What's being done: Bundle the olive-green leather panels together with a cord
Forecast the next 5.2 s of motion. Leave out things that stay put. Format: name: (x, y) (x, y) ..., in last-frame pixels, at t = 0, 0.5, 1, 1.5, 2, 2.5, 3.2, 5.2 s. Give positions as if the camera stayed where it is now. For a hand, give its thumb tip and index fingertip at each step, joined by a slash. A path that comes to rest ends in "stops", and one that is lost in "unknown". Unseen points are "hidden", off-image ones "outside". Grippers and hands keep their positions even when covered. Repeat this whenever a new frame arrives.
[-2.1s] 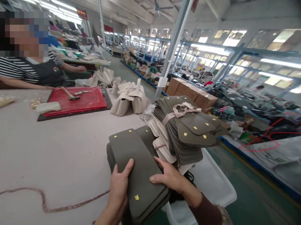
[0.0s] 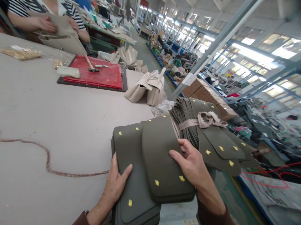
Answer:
small stack of olive-green leather panels: (165, 159) (162, 155) (160, 159) (155, 158) (157, 159) (158, 156) (155, 160) (157, 156)
pinkish-brown cord: (49, 170) (49, 170) (49, 170) (49, 170) (49, 170) (49, 170) (49, 170) (60, 172)
right hand: (168, 151)/(169, 145) (170, 149)/(171, 138) (173, 154)/(167, 142) (157, 156)/(154, 146) (144, 165)/(145, 146) (149, 165)/(150, 151) (148, 156)/(144, 153) (165, 151)/(164, 152)

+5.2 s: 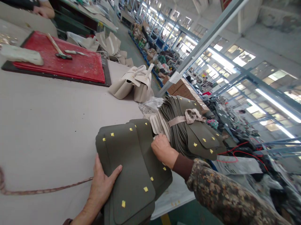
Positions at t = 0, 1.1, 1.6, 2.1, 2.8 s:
pinkish-brown cord: (28, 193) (22, 189) (61, 183) (66, 176) (37, 186)
right hand: (157, 148)/(155, 148) (170, 145)/(172, 149) (160, 154)/(164, 160) (155, 157)/(152, 165) (117, 160)/(121, 163)

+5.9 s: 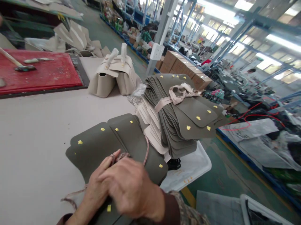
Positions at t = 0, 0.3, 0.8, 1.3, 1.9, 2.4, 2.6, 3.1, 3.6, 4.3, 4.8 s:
pinkish-brown cord: (126, 156) (121, 168) (112, 159) (124, 156) (108, 165) (124, 154) (125, 147) (123, 151) (111, 148) (119, 147) (123, 149)
right hand: (105, 188)/(96, 185) (146, 156)/(142, 157) (114, 158)/(114, 159) (162, 158)/(159, 154) (153, 159)/(152, 160) unknown

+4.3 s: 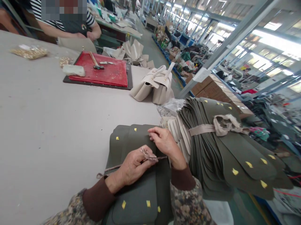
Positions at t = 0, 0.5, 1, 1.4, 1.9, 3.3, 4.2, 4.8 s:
pinkish-brown cord: (149, 156) (152, 160) (149, 160) (136, 160) (130, 159) (137, 154) (138, 159) (133, 164)
left hand: (155, 160)/(155, 164) (161, 163)/(160, 163) (156, 160)/(157, 155) (137, 152)/(137, 156) (125, 145)/(124, 144) (138, 143)/(141, 149) (139, 149)/(142, 154) (121, 165)/(123, 176)

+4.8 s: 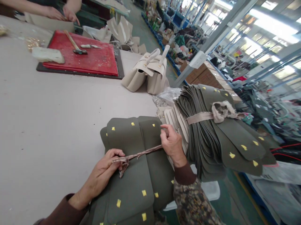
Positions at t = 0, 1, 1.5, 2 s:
pinkish-brown cord: (132, 157) (129, 160) (127, 158) (123, 161)
left hand: (119, 160)/(123, 169) (120, 162)/(128, 163) (110, 149)/(104, 170) (104, 149)/(99, 167)
right hand: (161, 132)/(159, 130) (146, 141)/(145, 152) (152, 136)/(156, 146) (143, 146)/(150, 150)

